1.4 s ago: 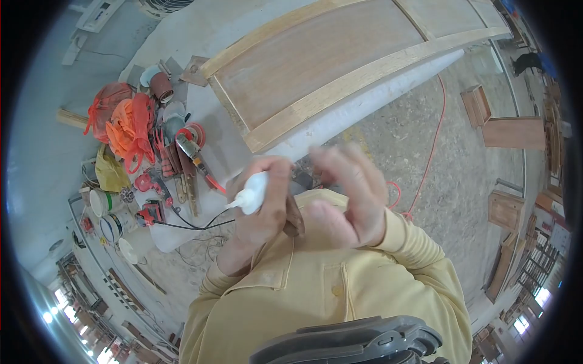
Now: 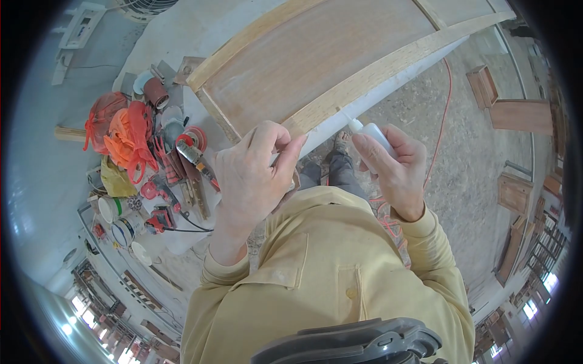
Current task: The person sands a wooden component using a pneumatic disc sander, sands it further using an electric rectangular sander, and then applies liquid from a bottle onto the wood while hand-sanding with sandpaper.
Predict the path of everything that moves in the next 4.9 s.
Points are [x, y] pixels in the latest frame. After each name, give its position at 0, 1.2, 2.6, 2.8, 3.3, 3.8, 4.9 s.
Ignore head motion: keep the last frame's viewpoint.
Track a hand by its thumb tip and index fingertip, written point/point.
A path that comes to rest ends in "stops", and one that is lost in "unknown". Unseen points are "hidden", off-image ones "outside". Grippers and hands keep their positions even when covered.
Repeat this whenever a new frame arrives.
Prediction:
small white glue bottle: [374, 142] [378, 142] [373, 144] [368, 148] [365, 151] [285, 197] [442, 149]
folded brown sandpaper: [293, 182] [292, 180] [292, 182] [291, 183] [286, 188] [303, 236] [461, 121]
left hand: [301, 141]/[284, 142] [299, 140]/[282, 144] [296, 143]/[280, 145] [296, 143]/[280, 144] [305, 150]/[286, 149] [317, 200]/[311, 147] [465, 140]/[443, 143]
right hand: [357, 137]/[357, 145] [359, 132]/[361, 148] [359, 130]/[361, 150] [352, 142]/[359, 157] [357, 141]/[357, 156] [303, 190]/[278, 188] [466, 146]/[455, 128]

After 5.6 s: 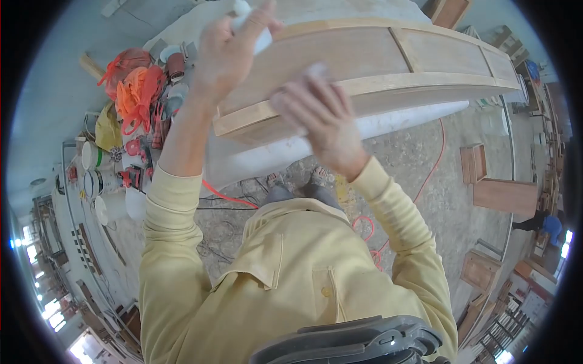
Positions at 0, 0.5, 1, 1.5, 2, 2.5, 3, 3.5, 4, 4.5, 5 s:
small white glue bottle: [252, 27] [159, 76] [210, 111] [214, 101] [219, 97] [220, 100] [324, 170] [214, 142] [219, 113] stops
folded brown sandpaper: [302, 88] [304, 94] [354, 120] [345, 112] [297, 128] [287, 123] [349, 165] [330, 120] [311, 120] [290, 114] [332, 110]
left hand: [271, 11]/[272, 35] [166, 55]/[182, 64] [222, 96]/[223, 101] [229, 97]/[220, 90] [232, 99]/[210, 98] [236, 102]/[225, 84] [334, 161]/[325, 153] [217, 126]/[204, 119] [223, 120]/[200, 104] stops
right hand: [309, 121]/[289, 96] [309, 115]/[288, 90] [348, 115]/[354, 108] [337, 101]/[344, 95] [293, 132]/[282, 119] [289, 126]/[287, 111] [346, 155]/[345, 153] [328, 109]/[331, 99] [298, 116]/[306, 109] [285, 112]/[283, 114] [318, 109]/[312, 104]

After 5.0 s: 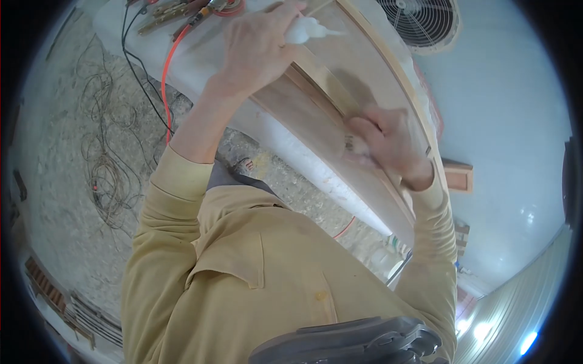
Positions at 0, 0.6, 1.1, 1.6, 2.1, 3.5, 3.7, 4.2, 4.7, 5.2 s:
small white glue bottle: [302, 31] [301, 30] [296, 27] [297, 32] [301, 195] outside outside outside outside outside
folded brown sandpaper: [357, 144] [291, 80] [363, 161] [335, 114] [335, 210] [400, 169] [318, 60] [305, 49] [304, 56] [206, 38]
left hand: [296, 39]/[307, 2] [290, 38]/[303, 9] [290, 34]/[311, 6] [290, 37]/[307, 7] [335, 190]/[344, 179] outside/[264, 2] outside outside outside outside
right hand: [351, 131]/[349, 121] [300, 72]/[306, 66] [369, 146]/[384, 157] [333, 108]/[346, 115] [327, 189]/[314, 176] [372, 168]/[392, 149] [298, 90]/[316, 59] [275, 70]/[304, 48] [267, 82]/[293, 52] [179, 63]/[210, 58]

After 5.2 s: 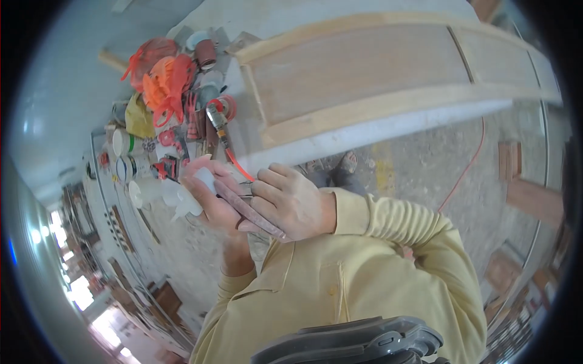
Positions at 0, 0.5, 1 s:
small white glue bottle: [195, 193] [195, 127] [159, 67]
folded brown sandpaper: [246, 207] [210, 174] [200, 142]
left hand: [178, 182]/[205, 159] [221, 123]/[213, 105] [198, 109]/[196, 110]
right hand: [253, 230]/[260, 209] [190, 139]/[180, 115] [159, 72]/[158, 67]

